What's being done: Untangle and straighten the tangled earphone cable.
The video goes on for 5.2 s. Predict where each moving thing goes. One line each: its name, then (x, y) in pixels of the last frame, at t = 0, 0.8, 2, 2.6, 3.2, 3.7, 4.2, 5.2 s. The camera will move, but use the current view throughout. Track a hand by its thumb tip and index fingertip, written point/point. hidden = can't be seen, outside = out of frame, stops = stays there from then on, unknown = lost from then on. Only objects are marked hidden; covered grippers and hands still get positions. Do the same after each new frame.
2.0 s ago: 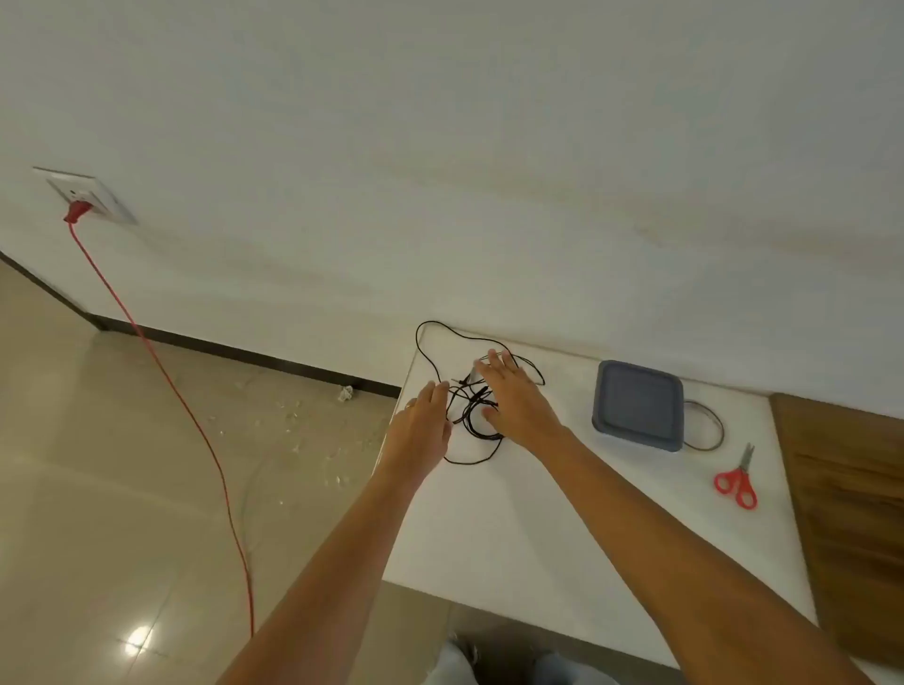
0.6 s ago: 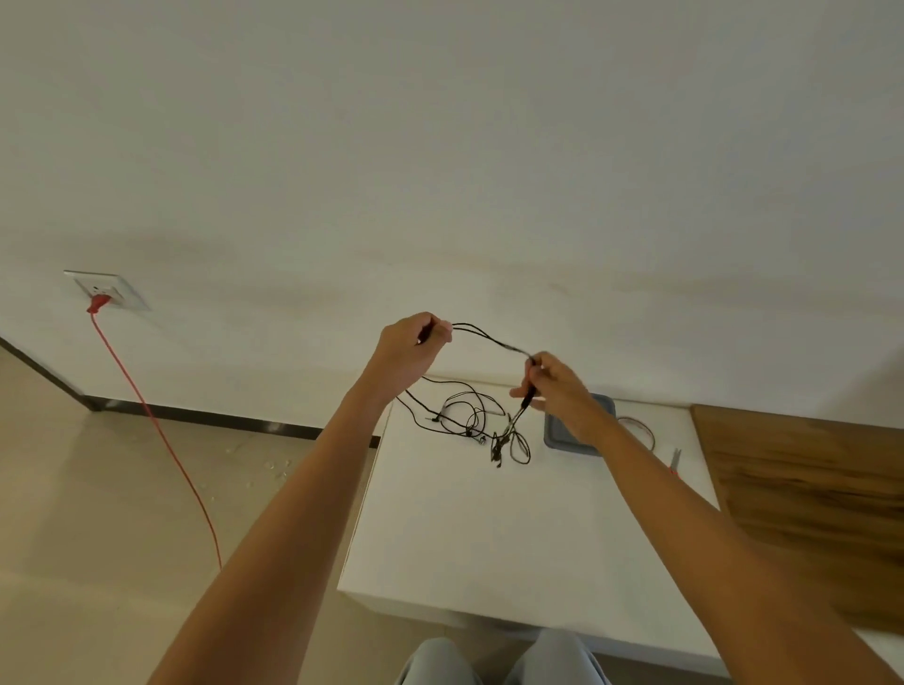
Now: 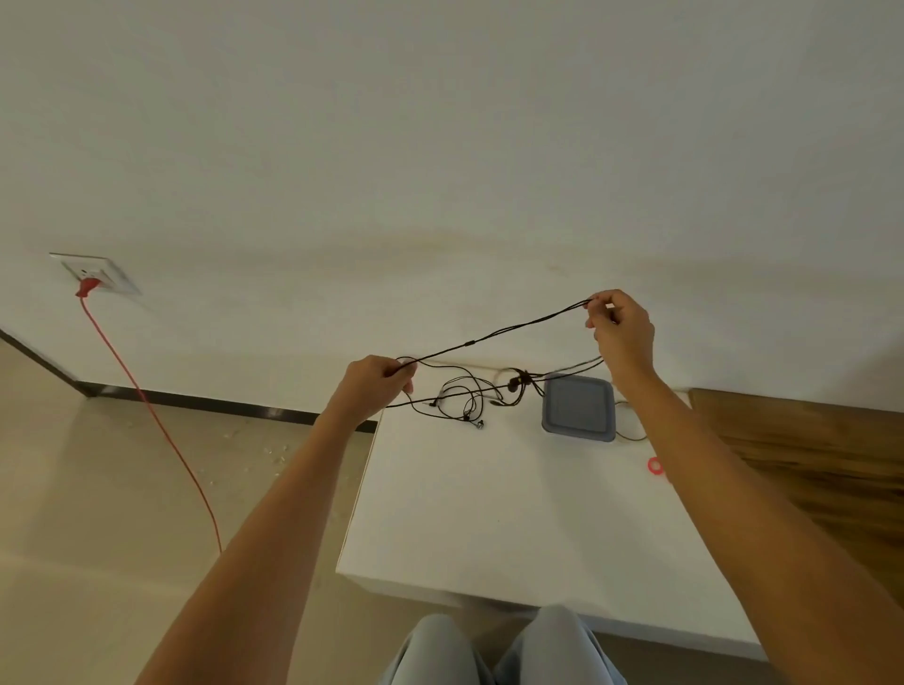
black wired earphones: (508, 370) (526, 423) (501, 461) (517, 462) (527, 458) (495, 449) (516, 470) (505, 485)
left hand: (412, 360)/(409, 393) (360, 411)/(353, 427) (391, 468)/(369, 479) (446, 497)/(424, 483) (526, 484)/(521, 461) (512, 453)/(528, 447) (506, 440)/(531, 461) (485, 414)/(501, 434)
right hand: (597, 304)/(587, 307) (632, 363)/(631, 369) (605, 392)/(601, 399) (598, 387)/(586, 394) (547, 371)/(537, 383) (547, 378)/(503, 400) (506, 438)/(500, 437) (495, 442)/(479, 400)

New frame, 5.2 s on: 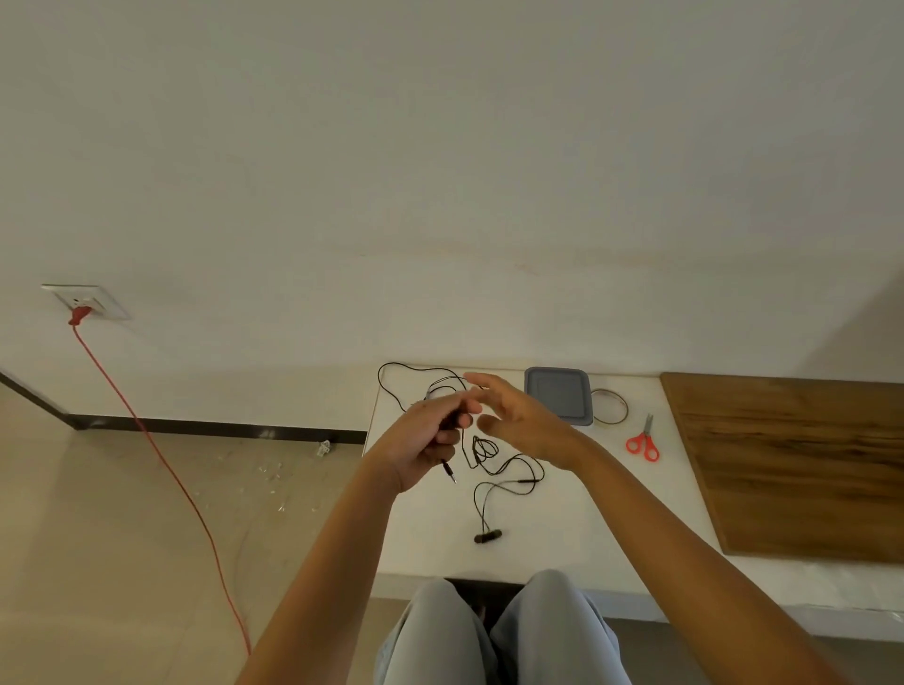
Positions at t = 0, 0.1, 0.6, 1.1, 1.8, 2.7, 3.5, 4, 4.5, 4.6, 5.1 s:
black wired earphones: (486, 459) (487, 456) (517, 451) (497, 421) (492, 412) (485, 441) (471, 377) (464, 382) (479, 424) (475, 412) (461, 380)
left hand: (463, 395)/(478, 411) (445, 373)/(461, 388) (446, 360)/(451, 330) (362, 344)/(379, 361) (277, 379)/(275, 376) (476, 383)/(485, 400) (292, 363)/(279, 381) (419, 380)/(429, 369) (453, 381)/(453, 395) (446, 374)/(444, 389) (428, 347)/(427, 358)
right hand: (475, 422)/(457, 385) (470, 412)/(459, 408) (480, 390)/(475, 402) (507, 389)/(499, 403) (535, 402)/(531, 412) (477, 403)/(501, 420) (539, 371)/(543, 386) (480, 381)/(482, 399) (463, 393)/(462, 402) (467, 393)/(469, 399) (468, 381)/(467, 386)

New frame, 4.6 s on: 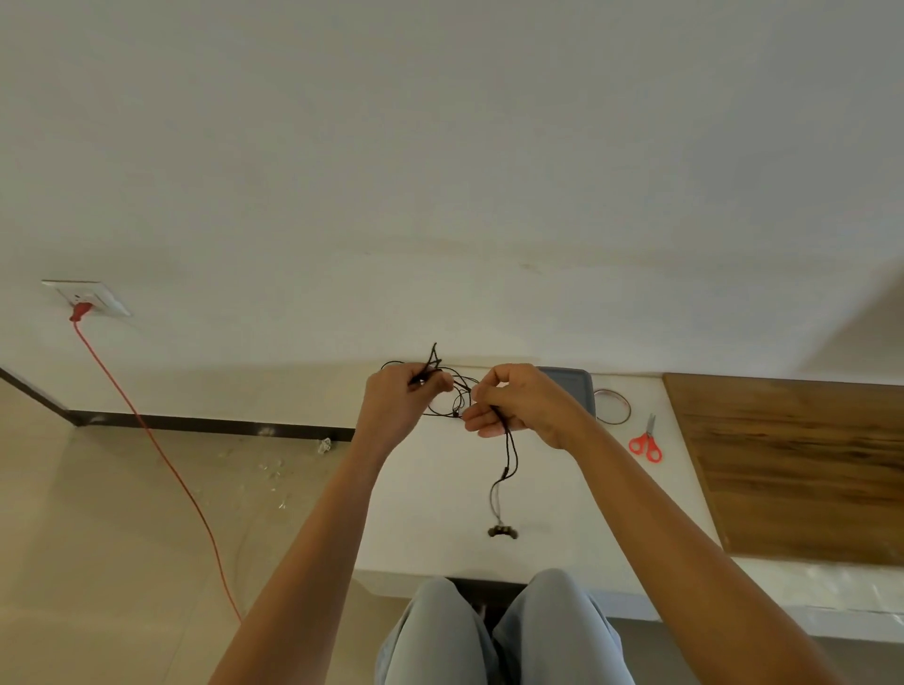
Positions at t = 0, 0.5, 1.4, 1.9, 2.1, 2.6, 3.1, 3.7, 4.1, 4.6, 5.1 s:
black wired earphones: (480, 412) (467, 379) (446, 360) (439, 356) (444, 362) (452, 372) (443, 370) (452, 370) (494, 427) (460, 407) (516, 409)
left hand: (451, 373)/(449, 389) (434, 346)/(433, 358) (387, 303)/(388, 311) (366, 274)/(370, 288) (378, 285)/(380, 299) (396, 307)/(403, 320) (410, 311)/(417, 328) (405, 308)/(427, 330) (379, 306)/(402, 328) (414, 320)/(441, 340) (355, 331)/(380, 349)
right hand: (473, 393)/(474, 399) (474, 381)/(473, 386) (491, 383)/(510, 421) (512, 439)/(520, 459) (524, 439)/(516, 465) (540, 473)/(528, 476) (538, 493)/(552, 488) (489, 379)/(481, 378) (581, 457)/(577, 459) (455, 382)/(447, 379) (615, 424)/(604, 425)

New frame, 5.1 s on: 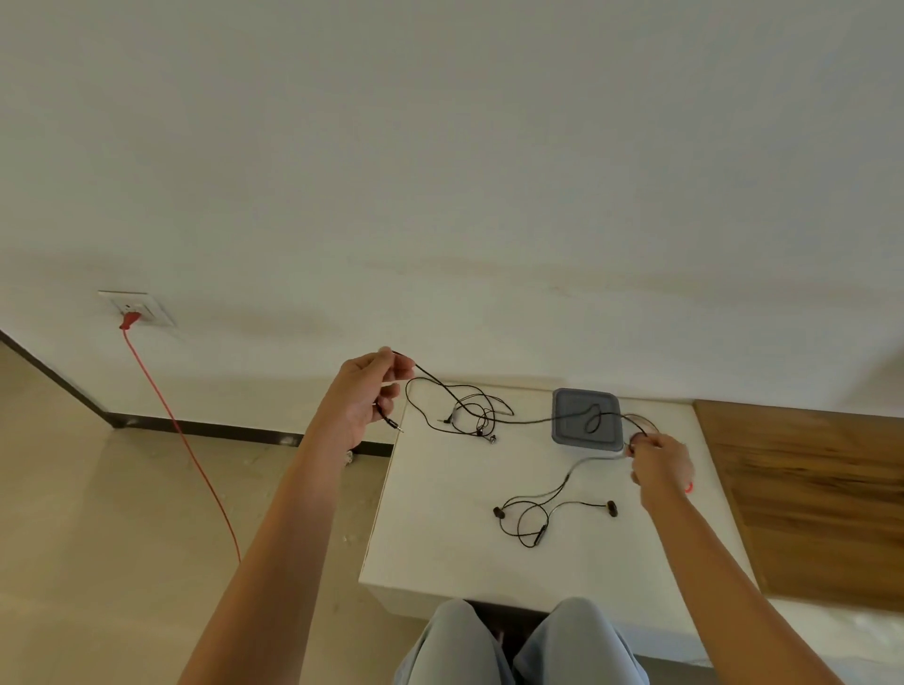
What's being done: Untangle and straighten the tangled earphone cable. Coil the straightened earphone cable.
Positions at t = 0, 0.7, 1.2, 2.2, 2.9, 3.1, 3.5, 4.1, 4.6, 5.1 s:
black wired earphones: (544, 431) (512, 488) (527, 494) (553, 549) (606, 575) (611, 573) (583, 510) (566, 530) (559, 483) (548, 483)
left hand: (389, 349)/(412, 367) (478, 378)/(478, 399) (491, 389)/(509, 390) (520, 388)/(548, 413) (603, 463)/(652, 503) (620, 457)/(666, 501) (555, 368)/(592, 393) (568, 453)/(597, 478) (573, 399)/(609, 433) (550, 424)/(585, 446)
right hand: (645, 451)/(633, 451) (492, 390)/(474, 381) (520, 420)/(508, 427) (547, 488)/(542, 524) (641, 417)/(621, 429) (638, 409)/(616, 421) (595, 476)/(580, 508) (601, 427)/(591, 468) (570, 445)/(558, 466) (567, 449)/(565, 498)

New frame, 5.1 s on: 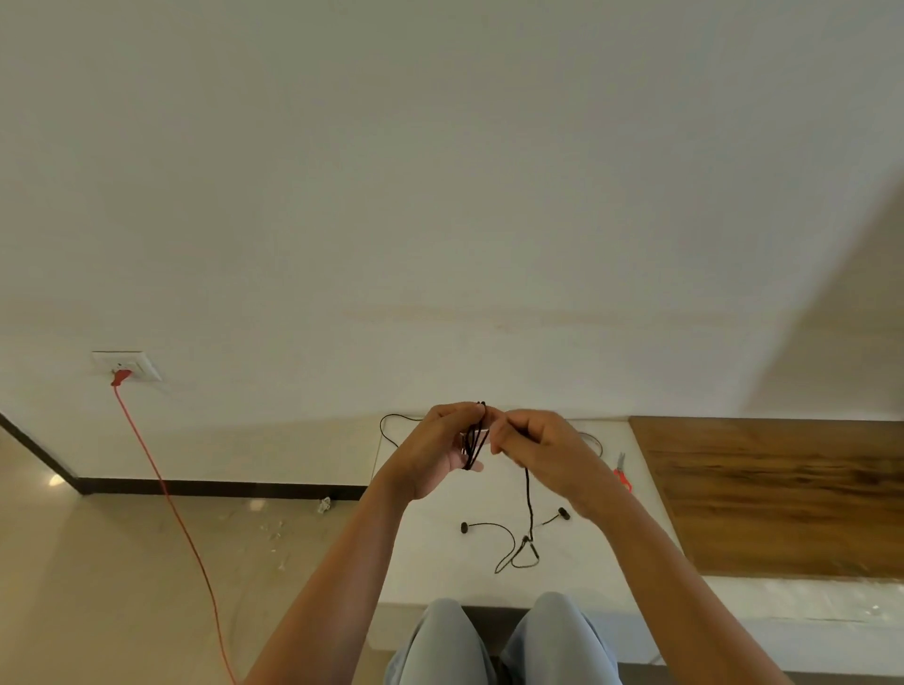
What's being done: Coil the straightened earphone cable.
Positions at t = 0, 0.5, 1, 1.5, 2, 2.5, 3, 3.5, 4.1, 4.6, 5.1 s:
black wired earphones: (483, 452) (489, 446) (480, 448) (456, 444) (475, 460) (467, 427) (458, 441) (462, 456) (448, 434) (462, 468) (471, 472)
left hand: (484, 413)/(509, 426) (477, 426)/(496, 445) (477, 403)/(490, 426) (461, 404)/(477, 418) (477, 419)/(496, 447) (468, 384)/(476, 401) (465, 410)/(480, 421) (472, 429)/(491, 448) (451, 407)/(465, 413) (470, 443)/(490, 452) (471, 429)/(485, 450)
right hand: (493, 424)/(491, 455) (504, 409)/(519, 427) (488, 401)/(487, 429) (474, 463)/(492, 504) (475, 400)/(482, 405) (479, 439)/(476, 474) (473, 466)/(485, 496) (480, 412)/(482, 417) (460, 494)/(462, 526) (472, 434)/(481, 451) (474, 416)/(467, 416)

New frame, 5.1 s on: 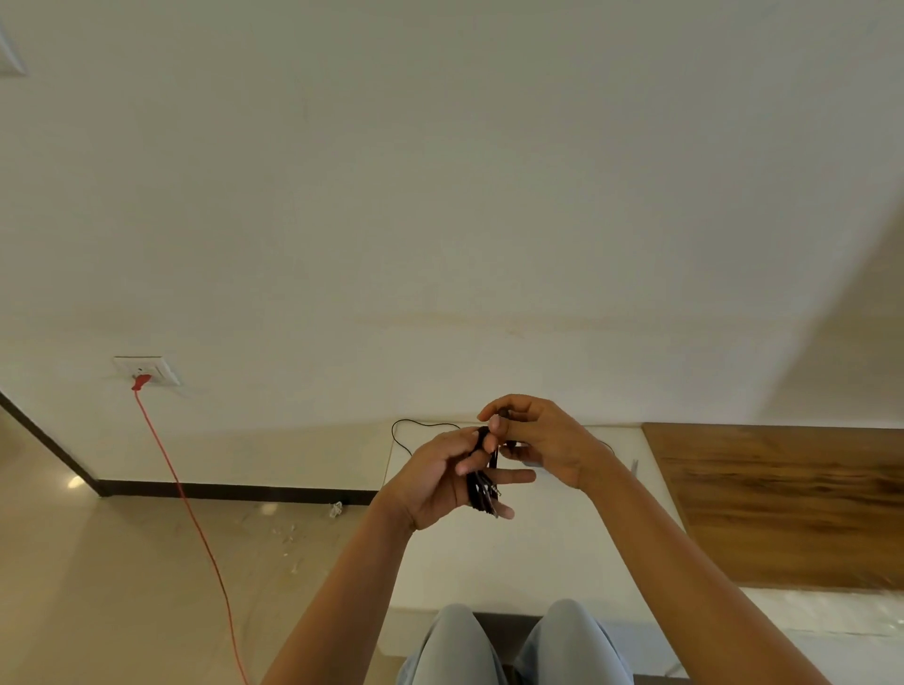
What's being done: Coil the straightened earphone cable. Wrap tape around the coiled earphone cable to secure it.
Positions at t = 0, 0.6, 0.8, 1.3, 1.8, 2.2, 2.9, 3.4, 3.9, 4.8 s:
black wired earphones: (483, 476) (488, 461) (488, 466) (486, 477) (505, 493) (503, 501) (506, 500) (509, 477) (489, 450) (483, 453)
roll of clear tape: (597, 452) (597, 452) (597, 452) (597, 452) (597, 452) (597, 452) (599, 461) (525, 465) (506, 434) (494, 425)
left hand: (483, 434)/(498, 454) (473, 424)/(477, 444) (483, 428)/(488, 454) (489, 439)/(485, 464) (497, 474)/(498, 480) (493, 489)/(488, 492) (495, 486)/(495, 490) (495, 451)/(509, 460) (502, 432)/(485, 444) (494, 429)/(483, 447)
right hand: (486, 421)/(479, 421) (489, 429)/(484, 428) (488, 436)/(484, 438) (490, 440)/(480, 445) (505, 471)/(497, 464) (591, 480)/(586, 472) (595, 477)/(595, 473) (535, 465)/(530, 459) (502, 449)/(501, 431) (510, 435)/(521, 430)

